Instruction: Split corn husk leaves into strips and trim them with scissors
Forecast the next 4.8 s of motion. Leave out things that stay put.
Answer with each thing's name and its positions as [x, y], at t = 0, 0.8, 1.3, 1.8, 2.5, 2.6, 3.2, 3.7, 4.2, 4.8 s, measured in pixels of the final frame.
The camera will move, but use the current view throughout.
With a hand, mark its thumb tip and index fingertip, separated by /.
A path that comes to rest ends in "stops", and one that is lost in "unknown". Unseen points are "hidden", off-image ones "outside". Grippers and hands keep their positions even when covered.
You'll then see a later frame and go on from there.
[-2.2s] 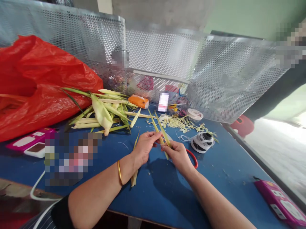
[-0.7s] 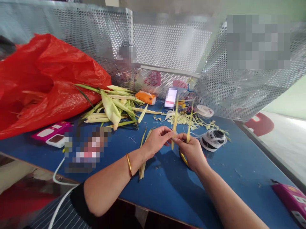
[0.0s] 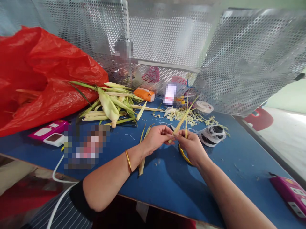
corn husk strips: [179, 126] [177, 123] [178, 127] [179, 130] [178, 131] [178, 130] [180, 131] [177, 131] [175, 132] [178, 135]
single corn husk strip: [186, 130] [210, 123] [188, 128] [189, 129] [195, 125] [191, 127] [193, 126] [197, 124] [197, 123] [201, 122]
left hand: [177, 136]/[174, 136] [170, 135]/[170, 133] [177, 137]/[174, 138] [174, 137]/[174, 139] [175, 138]/[175, 140] [176, 137]/[175, 140] [174, 137]/[173, 141] [171, 136]/[171, 139] [176, 135]/[175, 140] [180, 135]/[180, 143]
right hand: [172, 133]/[177, 139] [192, 122]/[194, 128] [173, 132]/[177, 137] [173, 135]/[181, 137] [179, 128]/[182, 133] [178, 129]/[182, 135] [178, 134]/[184, 137] [182, 132]/[187, 134] [180, 129]/[178, 127] [184, 126]/[187, 129]

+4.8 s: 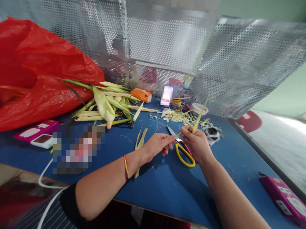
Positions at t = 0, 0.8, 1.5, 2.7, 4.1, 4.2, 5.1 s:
corn husk strips: [175, 136] [173, 139] [167, 139] [166, 136] [136, 122] [137, 123] [155, 137]
single corn husk strip: [197, 123] [192, 124] [203, 120] [168, 136] hidden hidden hidden
split corn husk leaf: [139, 146] [139, 146] [139, 146] [139, 146] [139, 146] [138, 153] [162, 128]
left hand: [177, 136]/[176, 145] [173, 142]/[175, 147] [173, 136]/[174, 140] [171, 131]/[177, 136] [138, 110]/[139, 113] [139, 111]/[140, 114] [161, 130]/[165, 133]
right hand: [181, 127]/[183, 131] [177, 129]/[177, 133] [196, 119]/[192, 122] [164, 135]/[163, 148] [150, 158]/[140, 152] [140, 166]/[130, 161] [166, 142]/[157, 140]

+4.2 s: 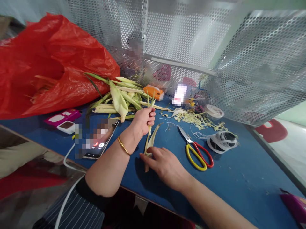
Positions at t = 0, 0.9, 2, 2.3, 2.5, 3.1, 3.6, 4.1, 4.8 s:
corn husk strips: [150, 118] [167, 134] [165, 130] [168, 131] [175, 133] [183, 132] [188, 133] [189, 132] [189, 130]
split corn husk leaf: [149, 148] [175, 126] hidden hidden hidden hidden hidden hidden hidden
left hand: [153, 108]/[154, 110] [173, 128]/[178, 132] [168, 126]/[171, 124] [173, 129]/[175, 129] [183, 136]/[180, 137] [187, 135]/[186, 142] [186, 135]/[182, 144] [186, 136]/[181, 146] [182, 133]/[179, 141]
right hand: [151, 160]/[141, 155] [180, 141]/[170, 138] [171, 148]/[162, 145] [180, 137]/[183, 128] [180, 134]/[181, 136] [191, 127]/[188, 127] [194, 127]/[192, 125] [197, 125]/[196, 127] [208, 124]/[208, 124]

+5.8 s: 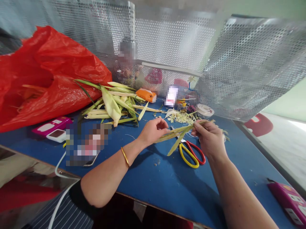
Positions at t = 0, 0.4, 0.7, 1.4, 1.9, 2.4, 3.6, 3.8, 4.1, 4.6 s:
corn husk strips: [179, 132] [180, 131] [179, 131] [178, 136] [171, 143] [162, 127] [168, 123] [168, 122] [168, 123] [176, 135]
left hand: [171, 132]/[169, 129] [177, 138]/[175, 137] [157, 114]/[157, 118] [185, 127]/[182, 133] [190, 135]/[185, 145] [165, 108]/[165, 116] [177, 119]/[174, 126] [178, 120]/[174, 127] [177, 118]/[172, 129] [184, 125]/[179, 138]
right hand: [194, 123]/[194, 123] [191, 124]/[191, 124] [196, 122]/[196, 122] [190, 125]/[190, 127] [188, 126]/[188, 125] [183, 129]/[170, 134] [178, 134]/[166, 135] [180, 134]/[168, 136] [179, 133]/[166, 137] [186, 125]/[183, 124]

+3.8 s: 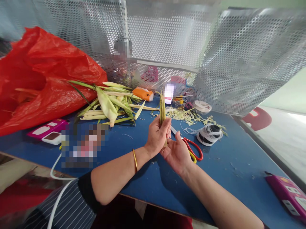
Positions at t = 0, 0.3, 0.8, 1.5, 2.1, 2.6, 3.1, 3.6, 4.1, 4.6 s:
corn husk strips: [163, 120] [163, 121] [172, 132] [168, 138] [166, 139] [171, 133] [169, 128] [155, 135] [156, 137] [156, 139]
red and yellow scissors: [188, 144] [188, 144] [188, 144] [188, 144] [188, 144] [188, 144] [188, 144] [182, 142] [179, 146] [179, 146]
left hand: [172, 117]/[169, 125] [171, 116]/[167, 127] [179, 123]/[175, 136] [180, 126]/[176, 136] [178, 130]/[178, 137] [177, 132]/[177, 138] [172, 126]/[174, 132] [163, 119]/[165, 122] [166, 121]/[167, 124] [166, 122]/[168, 125]
right hand: [176, 132]/[164, 134] [175, 131]/[161, 135] [181, 123]/[178, 122] [176, 126]/[178, 129] [176, 128]/[176, 127] [176, 126]/[180, 133] [187, 119]/[185, 123] [183, 146]/[186, 146] [192, 127]/[191, 129] [181, 123]/[181, 124]

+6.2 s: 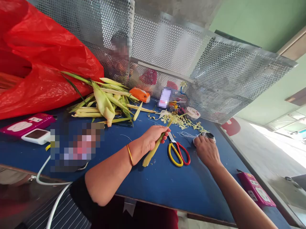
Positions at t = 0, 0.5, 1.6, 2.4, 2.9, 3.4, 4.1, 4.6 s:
corn husk strips: [157, 144] [163, 153] [148, 135] [144, 132] [145, 132] [143, 127] [143, 125] [141, 125]
red and yellow scissors: [176, 149] [176, 149] [175, 146] [198, 165] [190, 151] [190, 169] [184, 168] [184, 168]
white thread: [188, 135] [194, 150] [179, 131] [174, 130] [172, 128] [158, 127] stops
left hand: [168, 128]/[169, 132] [177, 141]/[179, 146] [162, 123]/[163, 126] [156, 120]/[157, 123] [157, 120]/[158, 123] [151, 113]/[154, 116] [151, 112]/[152, 114] [150, 110]/[151, 113]
right hand: [196, 142]/[196, 144] [196, 158]/[194, 160] [179, 155]/[178, 149] [199, 159]/[189, 162] [187, 142]/[179, 146] [185, 169]/[183, 158] [173, 137]/[172, 139] unknown

